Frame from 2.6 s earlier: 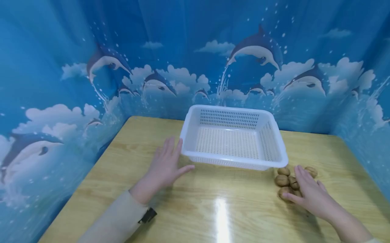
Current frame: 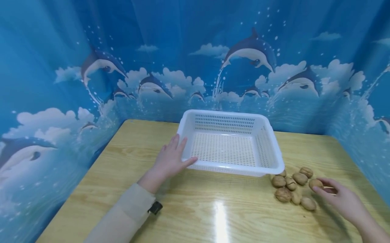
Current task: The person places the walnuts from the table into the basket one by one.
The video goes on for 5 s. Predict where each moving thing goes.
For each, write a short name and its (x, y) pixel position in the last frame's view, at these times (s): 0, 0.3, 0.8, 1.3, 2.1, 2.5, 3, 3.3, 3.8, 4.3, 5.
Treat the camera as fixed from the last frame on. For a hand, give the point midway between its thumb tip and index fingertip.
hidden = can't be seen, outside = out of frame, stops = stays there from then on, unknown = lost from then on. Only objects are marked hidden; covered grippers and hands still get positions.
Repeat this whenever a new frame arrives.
round brown walnut: (316, 185) (317, 180) (313, 173) (305, 164) (289, 152) (280, 144) (268, 135) (263, 131) (254, 123) (238, 116) (222, 115)
right hand: (315, 181) (317, 177) (313, 171) (307, 163) (292, 149) (281, 140) (269, 132) (263, 128) (253, 120) (237, 113) (221, 113)

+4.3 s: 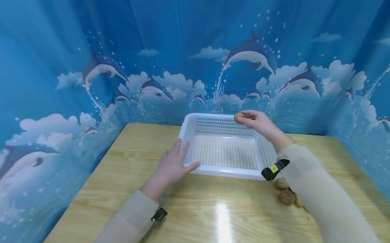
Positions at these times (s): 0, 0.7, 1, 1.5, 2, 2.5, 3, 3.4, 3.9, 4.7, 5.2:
round brown walnut: (239, 118) (224, 117) (216, 116) (209, 126) (203, 136) (198, 136) stops
right hand: (238, 115) (223, 116) (215, 116) (207, 126) (201, 136) (203, 121) (237, 110) (254, 121) (273, 132) (309, 165) (309, 172)

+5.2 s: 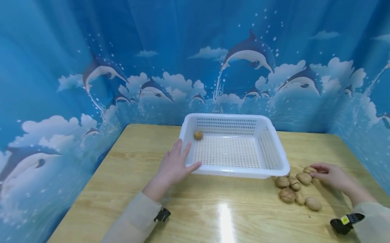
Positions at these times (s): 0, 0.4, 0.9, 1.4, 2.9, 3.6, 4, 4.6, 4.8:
ridged tan walnut: (310, 171) (312, 169) (310, 161) (304, 154) (266, 135) (246, 125) (237, 117) (221, 120) (216, 125)
right hand: (310, 170) (313, 167) (311, 160) (306, 153) (266, 133) (245, 124) (236, 117) (220, 120) (215, 125)

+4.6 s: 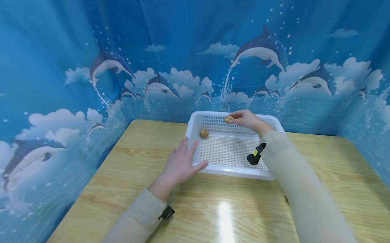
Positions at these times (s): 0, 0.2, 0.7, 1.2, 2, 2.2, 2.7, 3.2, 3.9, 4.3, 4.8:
ridged tan walnut: (229, 119) (223, 124) (219, 129) (218, 135) stops
oval brown walnut: (313, 183) (313, 183) (313, 183) (313, 183) (313, 183) (313, 183) (313, 183) (313, 183) (317, 180) (321, 174) (320, 163)
right hand: (228, 119) (222, 124) (218, 129) (219, 125) (272, 122) (286, 127) (308, 146) (313, 170) (313, 177) (318, 171) (317, 157)

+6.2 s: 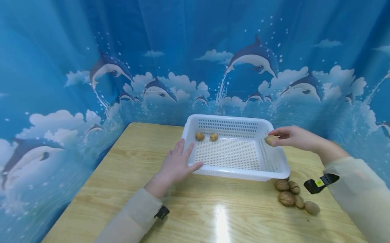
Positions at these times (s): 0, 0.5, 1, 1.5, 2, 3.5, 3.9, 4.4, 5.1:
oval brown walnut: (272, 140) (258, 133) (246, 130) (234, 130) (229, 135) (224, 142) stops
right hand: (269, 139) (255, 132) (242, 129) (230, 129) (226, 134) (256, 120) (281, 131) (286, 163) (279, 175)

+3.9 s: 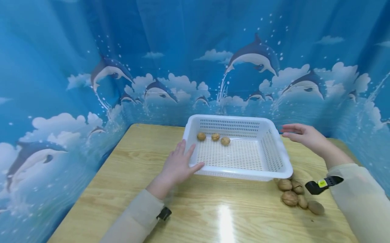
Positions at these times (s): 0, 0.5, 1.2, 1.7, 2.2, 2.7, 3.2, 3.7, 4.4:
small tan walnut: (291, 178) (291, 178) (294, 173) (297, 165) (302, 155) (296, 146) (282, 141) (270, 135) (257, 127)
right hand: (283, 131) (288, 163) (282, 174) (295, 163) (303, 153) (296, 143) (281, 138) (267, 133) (254, 124)

